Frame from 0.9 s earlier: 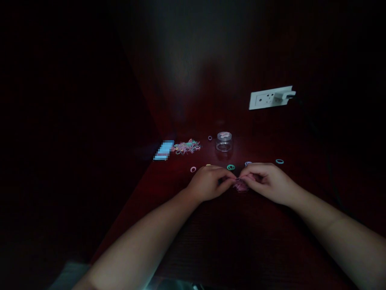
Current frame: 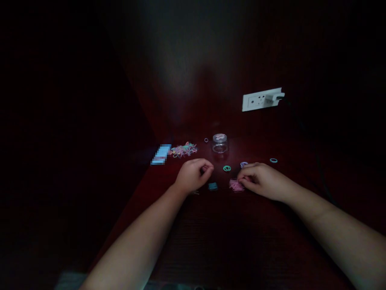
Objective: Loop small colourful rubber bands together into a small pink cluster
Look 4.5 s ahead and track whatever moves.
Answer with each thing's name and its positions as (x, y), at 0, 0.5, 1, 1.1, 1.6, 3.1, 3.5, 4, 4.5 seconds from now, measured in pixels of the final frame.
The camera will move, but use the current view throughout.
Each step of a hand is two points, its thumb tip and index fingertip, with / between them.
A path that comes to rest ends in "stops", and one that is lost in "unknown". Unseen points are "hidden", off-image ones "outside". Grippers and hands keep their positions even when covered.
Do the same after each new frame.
small teal rubber band: hidden hidden hidden hidden (197, 156) (232, 178) stops
left hand: (211, 168)/(212, 169) (183, 163)/(183, 159) (183, 162)/(184, 158) (183, 162)/(184, 157) (193, 159)/(195, 157) (227, 179)/(229, 179) stops
right hand: (242, 181)/(240, 185) (245, 173)/(243, 177) (242, 173)/(241, 177) (241, 173)/(241, 177) (240, 172)/(240, 176) (235, 179)/(236, 182) stops

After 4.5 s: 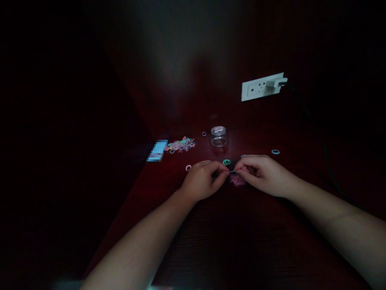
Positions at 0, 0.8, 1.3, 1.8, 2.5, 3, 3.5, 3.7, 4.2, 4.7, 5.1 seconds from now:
small teal rubber band: (233, 172) (232, 173) (233, 175) (232, 174) (210, 177) (212, 178) (213, 178) (213, 178) (214, 178) (212, 177) hidden
left hand: (227, 173)/(228, 174) (227, 177)/(227, 175) (228, 177)/(229, 177) (227, 177)/(227, 177) (203, 178)/(204, 178) (207, 181)/(208, 181) (208, 182)/(208, 181) (209, 182)/(209, 182) (210, 184)/(209, 182) (216, 189)/(214, 175) (213, 179)/(214, 179)

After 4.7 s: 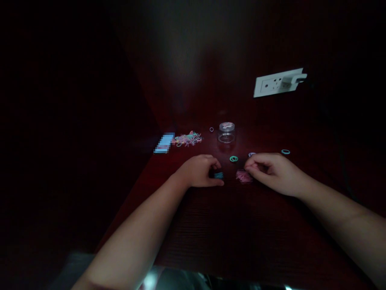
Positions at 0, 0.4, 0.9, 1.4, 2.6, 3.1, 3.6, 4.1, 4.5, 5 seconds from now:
left hand: (222, 184)/(220, 170) (220, 174)/(220, 174) (215, 165)/(218, 168) (187, 153)/(189, 146) (230, 167)/(232, 166) (235, 170)/(238, 167) (235, 170)/(236, 169) stops
right hand: (245, 169)/(248, 175) (245, 170)/(248, 175) (245, 170)/(248, 175) (246, 170)/(249, 175) (243, 170)/(244, 168) (244, 171)/(244, 173) stops

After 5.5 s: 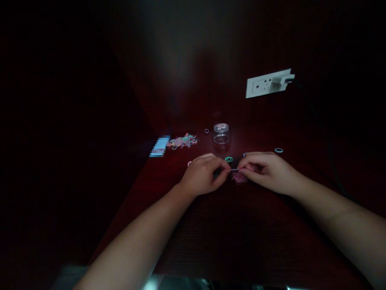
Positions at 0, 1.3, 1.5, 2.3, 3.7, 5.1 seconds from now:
small purple rubber band: (235, 170) (235, 172) (234, 171) (235, 169) (273, 167) hidden
left hand: (228, 171)/(228, 171) (230, 174)/(229, 174) (229, 174)/(229, 175) (227, 173)/(227, 174) (219, 167)/(219, 169) (209, 160)/(209, 161)
right hand: (239, 171)/(240, 174) (239, 174)/(242, 178) (239, 174)/(243, 177) (240, 170)/(245, 174) (277, 169)/(281, 169) (276, 168)/(282, 168)

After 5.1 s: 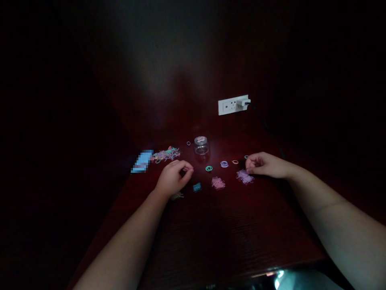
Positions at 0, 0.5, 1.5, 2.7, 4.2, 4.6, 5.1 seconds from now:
small pale lilac rubber band: hidden hidden hidden hidden hidden (177, 162) (207, 167)
left hand: (191, 170)/(191, 171) (163, 165)/(164, 163) (169, 167)/(168, 163) (168, 165)/(168, 164) (166, 162)/(167, 163) (172, 164)/(173, 163) (204, 169)/(205, 168)
right hand: (246, 171)/(250, 171) (253, 152)/(255, 154) (256, 155)/(257, 155) (257, 153)/(257, 154) (257, 153)/(258, 155) (250, 154)/(251, 156) (209, 172)/(209, 168)

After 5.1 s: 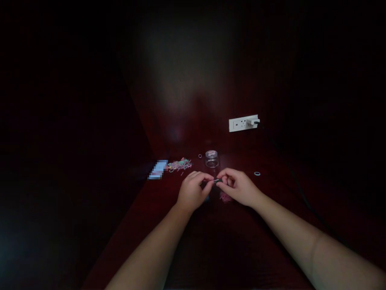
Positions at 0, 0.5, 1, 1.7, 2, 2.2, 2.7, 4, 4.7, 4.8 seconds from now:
small pale lilac rubber band: (215, 180) (221, 186) (222, 183) (222, 184) (219, 189) stops
left hand: (212, 182)/(213, 181) (217, 187)/(218, 188) (178, 179)/(181, 174) (180, 176)/(181, 174) (213, 187)/(213, 180) (221, 194)/(220, 195) (218, 191)/(221, 191) (216, 194)/(217, 194) stops
right hand: (217, 184)/(217, 181) (224, 184)/(226, 188) (226, 182)/(228, 187) (226, 183)/(228, 188) (223, 187)/(226, 193) stops

